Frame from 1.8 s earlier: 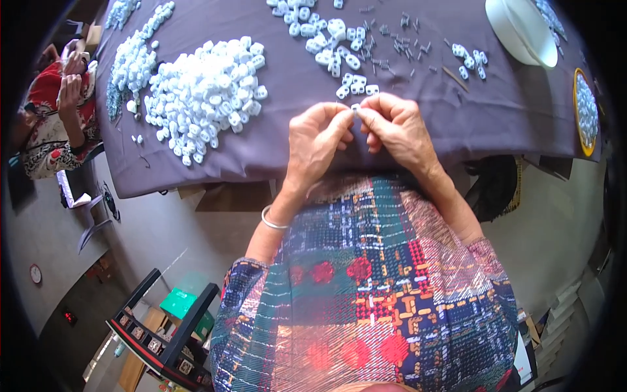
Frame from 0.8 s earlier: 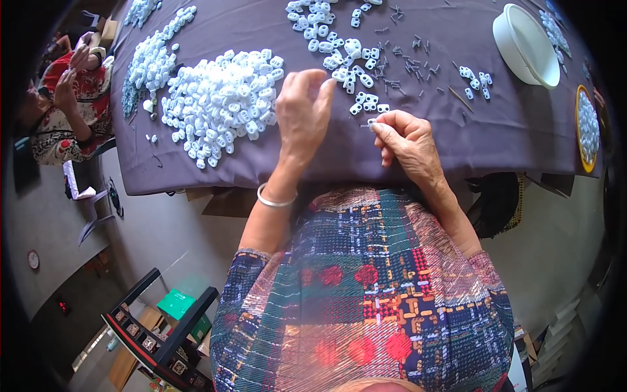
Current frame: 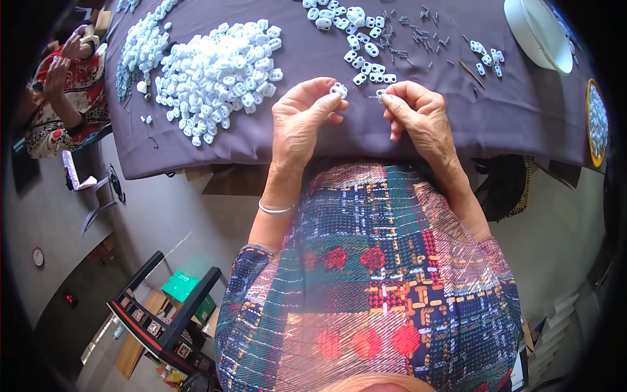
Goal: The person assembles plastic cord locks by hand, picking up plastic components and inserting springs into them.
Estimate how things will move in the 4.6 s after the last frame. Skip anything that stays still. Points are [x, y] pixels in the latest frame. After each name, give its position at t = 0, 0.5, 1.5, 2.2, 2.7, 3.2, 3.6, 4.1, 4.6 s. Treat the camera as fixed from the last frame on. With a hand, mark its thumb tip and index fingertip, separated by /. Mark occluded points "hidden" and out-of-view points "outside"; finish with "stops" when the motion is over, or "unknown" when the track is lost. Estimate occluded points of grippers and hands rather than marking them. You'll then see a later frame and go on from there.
white plastic cord lock plunger: [381, 94] [382, 95] [380, 85] [380, 93] [381, 99] [385, 97] [381, 101] [375, 106] [372, 112]
white oval cord lock housing: [339, 91] [341, 91] [347, 96] [350, 105] [341, 95] [342, 101] [348, 103] [355, 111] [356, 115]
small metal spring: [372, 97] [373, 97] hidden hidden [371, 100] [377, 99] [372, 102] [366, 110] [365, 115]
left hand: [334, 95]/[333, 82] [338, 94]/[334, 83] [344, 98]/[340, 90] [338, 104]/[345, 92] [341, 101]/[337, 90] [336, 109]/[323, 98] [347, 104]/[346, 97] [343, 109]/[351, 103] [346, 113]/[352, 107]
right hand: [384, 96]/[381, 99] [385, 97]/[382, 99] [389, 87]/[378, 83] unknown

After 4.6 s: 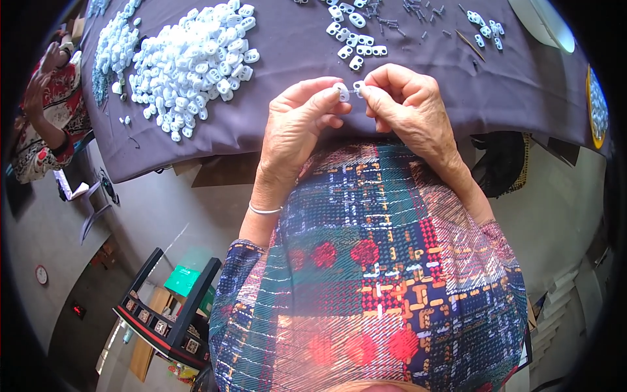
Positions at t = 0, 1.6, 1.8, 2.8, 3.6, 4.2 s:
white plastic cord lock plunger: [360, 87] [353, 90] [353, 90] [342, 80] [348, 83] [342, 79]
right hand: [363, 88]/[362, 92] [357, 92]/[356, 95] [357, 91]/[356, 96] [345, 82]/[343, 85] [353, 84]/[351, 87] [346, 82]/[344, 85]

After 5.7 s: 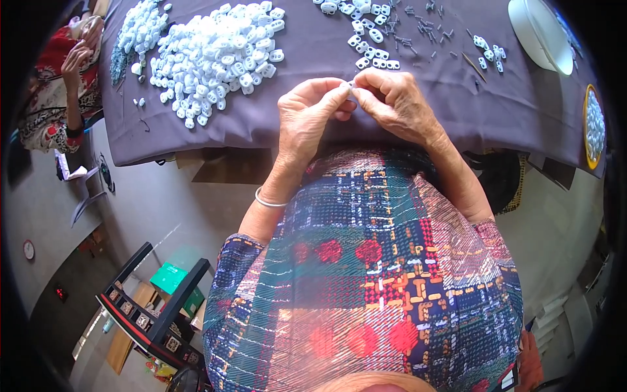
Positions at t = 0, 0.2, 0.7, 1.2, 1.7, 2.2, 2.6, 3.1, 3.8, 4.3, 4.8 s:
white plastic cord lock plunger: [362, 63] [362, 63] [362, 63] [362, 63] [362, 63] [362, 63] [362, 63] [362, 63] [362, 63] [362, 63] [347, 64]
left hand: [344, 89]/[345, 86] [339, 87]/[343, 86] [336, 83]/[341, 80] [341, 85]/[346, 86] [341, 88]/[345, 89] [339, 88]/[344, 87] [338, 88]/[342, 87] [336, 87]/[339, 85] [226, 31]/[222, 28] [265, 39]/[256, 31] [360, 68]/[353, 63]
right hand: [356, 91]/[357, 89] [356, 92]/[357, 86] [355, 92]/[359, 76] [356, 99]/[367, 88] [353, 101]/[360, 90] [352, 100]/[356, 91] [350, 101]/[355, 93] [345, 101]/[348, 92] [404, 51]/[403, 42] [399, 54]/[403, 47] [401, 57]/[402, 50]

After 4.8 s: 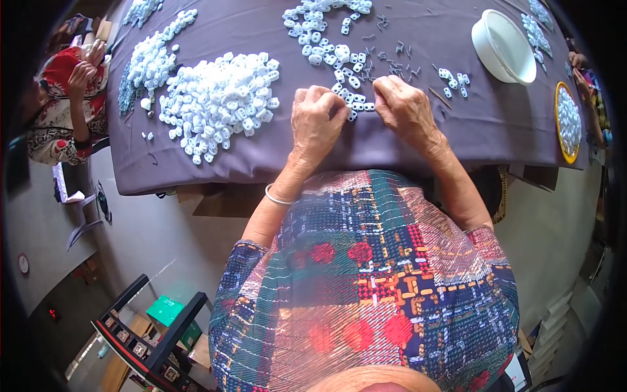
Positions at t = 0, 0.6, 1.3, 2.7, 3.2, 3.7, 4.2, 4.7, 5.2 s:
white plastic cord lock plunger: [334, 107] [317, 110] hidden [370, 106] stops
white oval cord lock housing: [355, 82] [355, 82] [355, 82] [355, 82] [355, 82] [355, 82] [357, 87] [332, 98] [307, 110]
white plastic cord lock plunger: [342, 74] [342, 74] [342, 74] [334, 92] [342, 105] [339, 110] stops
left hand: [344, 110]/[338, 105] [314, 110]/[315, 101] [323, 110]/[328, 109] [330, 96]/[324, 89] [333, 105]/[329, 98] [342, 97]/[335, 91] [355, 91]/[347, 81] [321, 107]/[319, 98] [307, 117]/[304, 110]
right hand: [378, 97]/[378, 91] [340, 108]/[334, 99] [341, 114]/[332, 102] [372, 109]/[371, 108] stops

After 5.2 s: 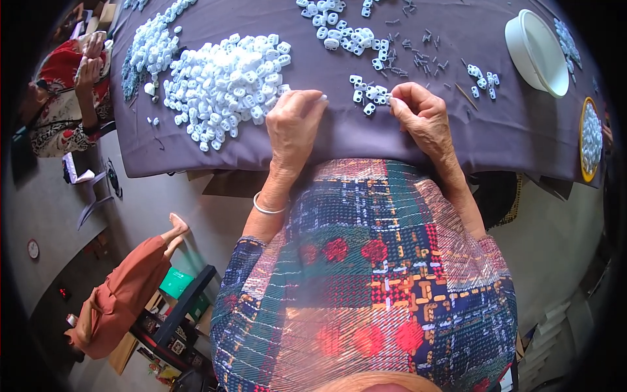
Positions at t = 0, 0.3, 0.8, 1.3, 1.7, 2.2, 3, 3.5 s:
white plastic cord lock plunger: [390, 99] [377, 103] [365, 106] stops
white oval cord lock housing: [323, 98] [335, 98] [352, 107] stops
left hand: [322, 103]/[320, 96] [326, 99]/[332, 95] [340, 108]/[347, 104] [341, 109]/[349, 105] stops
right hand: [390, 100]/[390, 97] [381, 104]/[380, 105] [366, 103]/[365, 105] [366, 103]/[363, 106] [367, 103]/[362, 106] [364, 105]/[362, 110] stops

